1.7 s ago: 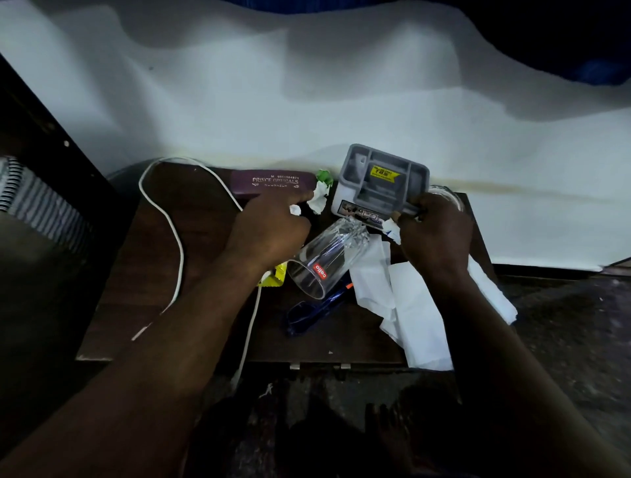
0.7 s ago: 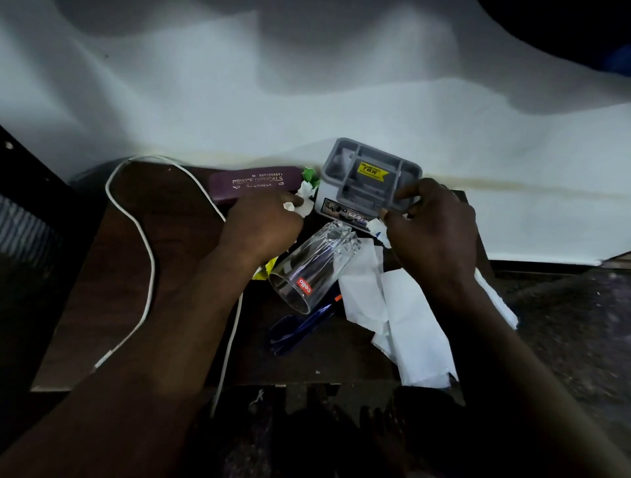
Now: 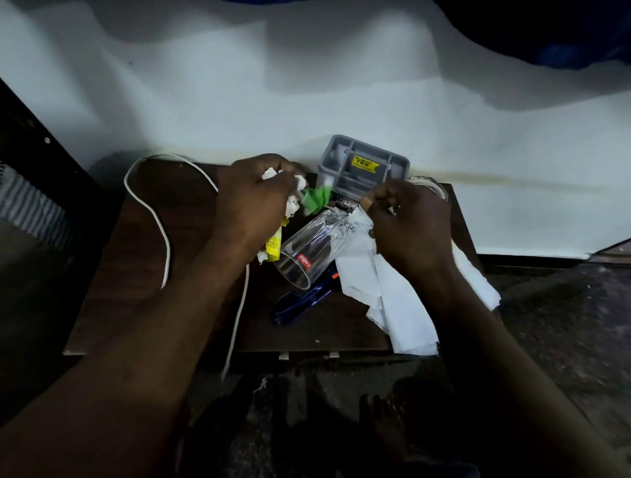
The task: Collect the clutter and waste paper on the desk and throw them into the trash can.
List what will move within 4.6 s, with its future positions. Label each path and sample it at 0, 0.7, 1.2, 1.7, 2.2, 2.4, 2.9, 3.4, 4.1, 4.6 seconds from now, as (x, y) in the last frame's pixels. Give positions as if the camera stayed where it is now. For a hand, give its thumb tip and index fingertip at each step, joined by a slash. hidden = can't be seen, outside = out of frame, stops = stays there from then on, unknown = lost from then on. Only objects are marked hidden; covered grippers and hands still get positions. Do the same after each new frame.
crumpled waste paper and wrappers: (288, 205) (315, 226) (394, 289) outside outside outside outside (548, 468) stops
left hand: (288, 180)/(304, 181) (340, 193)/(332, 207) (434, 223)/(411, 278) outside outside outside outside/(532, 455) outside (547, 445)/(526, 425) outside/(612, 459)
right hand: (368, 200)/(365, 203) (330, 235)/(335, 228) (403, 304)/(378, 292) outside outside outside (595, 458)/(597, 463) outside (553, 471)/(566, 465) outside/(626, 477)

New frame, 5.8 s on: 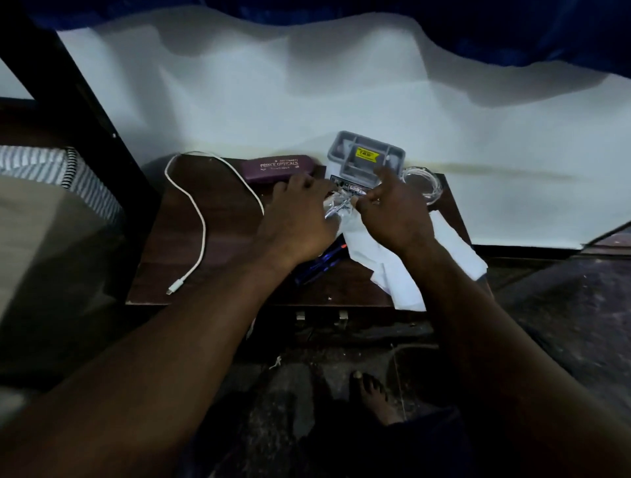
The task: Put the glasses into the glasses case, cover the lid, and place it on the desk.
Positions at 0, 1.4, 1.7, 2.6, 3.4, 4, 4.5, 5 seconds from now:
maroon glasses case: (278, 168) (278, 168) (278, 168) (287, 172) (312, 235) (302, 269) (288, 241) (293, 235)
left hand: (338, 217)/(331, 186) (332, 219)/(317, 186) (306, 189)/(298, 174) (300, 175)/(285, 153) (305, 251)/(306, 244) (303, 261)/(306, 266) (289, 225)/(288, 232) (298, 223)/(293, 220)
right hand: (357, 198)/(371, 170) (351, 187)/(380, 159) (326, 180)/(343, 159) (316, 191)/(326, 177) (311, 266)/(316, 238) (317, 283)/(317, 268) (310, 237)/(305, 227) (322, 229)/(312, 218)

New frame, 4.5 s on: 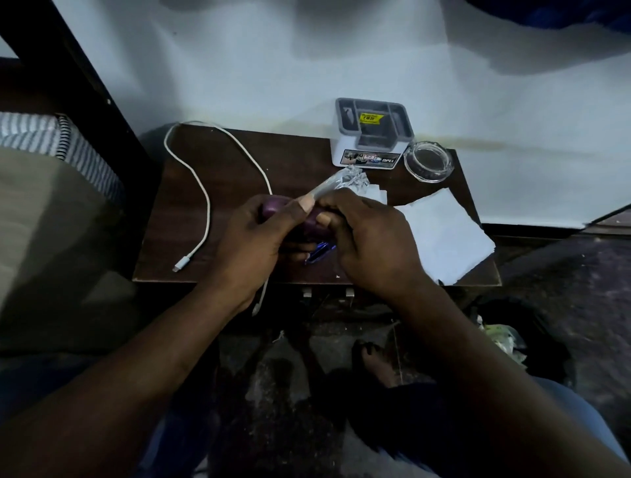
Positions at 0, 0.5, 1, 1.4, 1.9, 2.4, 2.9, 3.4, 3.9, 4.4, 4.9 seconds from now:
maroon glasses case: (301, 217) (306, 208) (328, 189) (326, 184) (323, 189) (302, 177) (271, 168) (273, 171) (284, 180) (298, 180) (317, 191)
blue eyeglasses: (320, 253) (320, 253) (320, 253) (320, 253) (320, 253) (320, 253) (326, 240) (326, 245) (319, 267) (325, 201) (312, 215)
left hand: (306, 201)/(304, 208) (315, 200)/(309, 195) (304, 225)/(310, 183) (301, 207)/(304, 182) (294, 192)/(303, 188) (255, 164)/(274, 173) (226, 158)/(244, 164) (229, 161)/(246, 168) (241, 167)/(257, 176) (253, 166)/(270, 181) (276, 179)/(292, 198)
right hand: (327, 214)/(322, 203) (340, 207)/(329, 194) (368, 167)/(367, 175) (367, 176)/(364, 187) (356, 203)/(359, 180) (354, 178)/(360, 170) (345, 224)/(346, 221) (335, 257)/(331, 234) (330, 265)/(326, 259) (343, 203)/(340, 197) (327, 218)/(321, 210)

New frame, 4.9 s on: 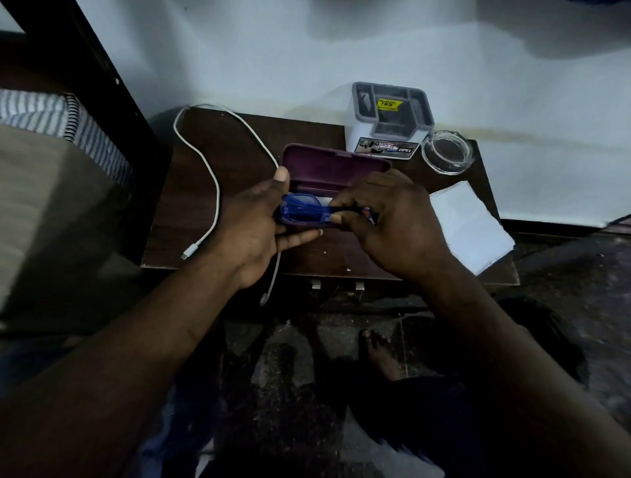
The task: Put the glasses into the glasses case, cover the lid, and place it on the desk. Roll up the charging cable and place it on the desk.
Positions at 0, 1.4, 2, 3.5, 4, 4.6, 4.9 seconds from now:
maroon glasses case: (330, 184) (328, 196) (322, 188) (300, 136) (308, 125) stops
left hand: (286, 171)/(303, 191) (259, 148)/(306, 183) (300, 186)/(295, 170) (292, 153)/(284, 116) (300, 139)/(293, 105) (314, 164)/(313, 120) (339, 212)/(332, 179)
right hand: (339, 213)/(334, 204) (404, 151)/(378, 187) (362, 177)/(367, 177) (344, 178)/(348, 177) (335, 174)/(342, 175) (339, 177)/(344, 179) (346, 191)/(349, 190)

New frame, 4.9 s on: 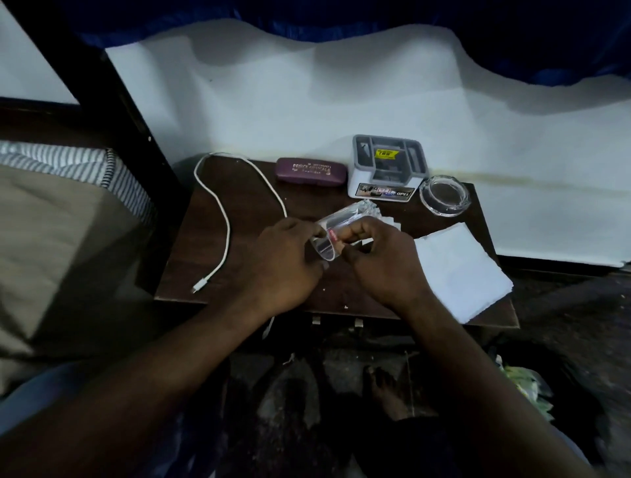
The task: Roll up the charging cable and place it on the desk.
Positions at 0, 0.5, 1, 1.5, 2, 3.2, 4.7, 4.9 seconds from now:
white charging cable: (223, 154) (223, 154) (223, 154) (223, 154) (226, 163) (231, 163) (208, 194) (196, 189)
left hand: (328, 264)/(324, 232) (327, 284)/(328, 266) (291, 279)/(287, 259) (291, 281)/(294, 272) (288, 237)/(290, 243) (292, 239)/(289, 238) (206, 279)/(223, 269) (191, 252)/(208, 241)
right hand: (337, 244)/(339, 243) (334, 277)/(332, 274) (305, 290)/(310, 280) (294, 302)/(303, 291) (296, 308)/(304, 301) (311, 277)/(312, 289) (262, 388)/(249, 380) (251, 342)/(237, 334)

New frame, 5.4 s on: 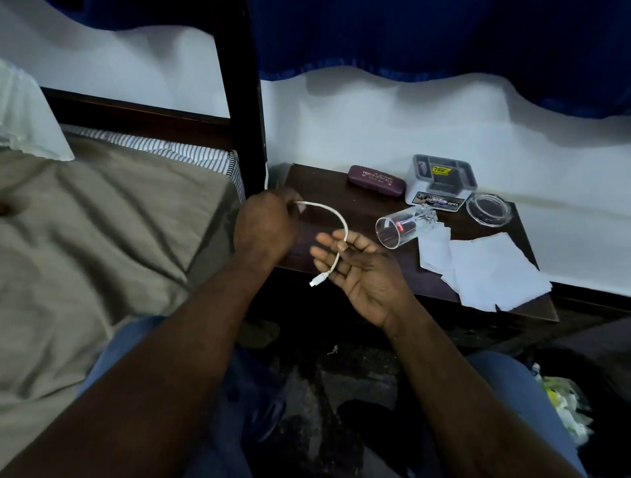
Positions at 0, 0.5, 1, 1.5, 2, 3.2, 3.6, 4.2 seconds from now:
white charging cable: (306, 204) (296, 247) (385, 317) (384, 358) (408, 377) (423, 317) (424, 315) (458, 328)
left hand: (298, 204)/(300, 202) (335, 273)/(335, 277) (382, 325)/(383, 329) (393, 349)/(394, 343) (412, 345)/(403, 354) (407, 301)/(417, 313) (410, 313)/(425, 319) (429, 363)/(432, 364)
right hand: (335, 247)/(331, 236) (362, 251)/(368, 235) (419, 277)/(422, 269) (410, 338)/(394, 358) (428, 339)/(420, 385) (456, 290)/(445, 309) (469, 281)/(461, 296) (491, 278)/(481, 276)

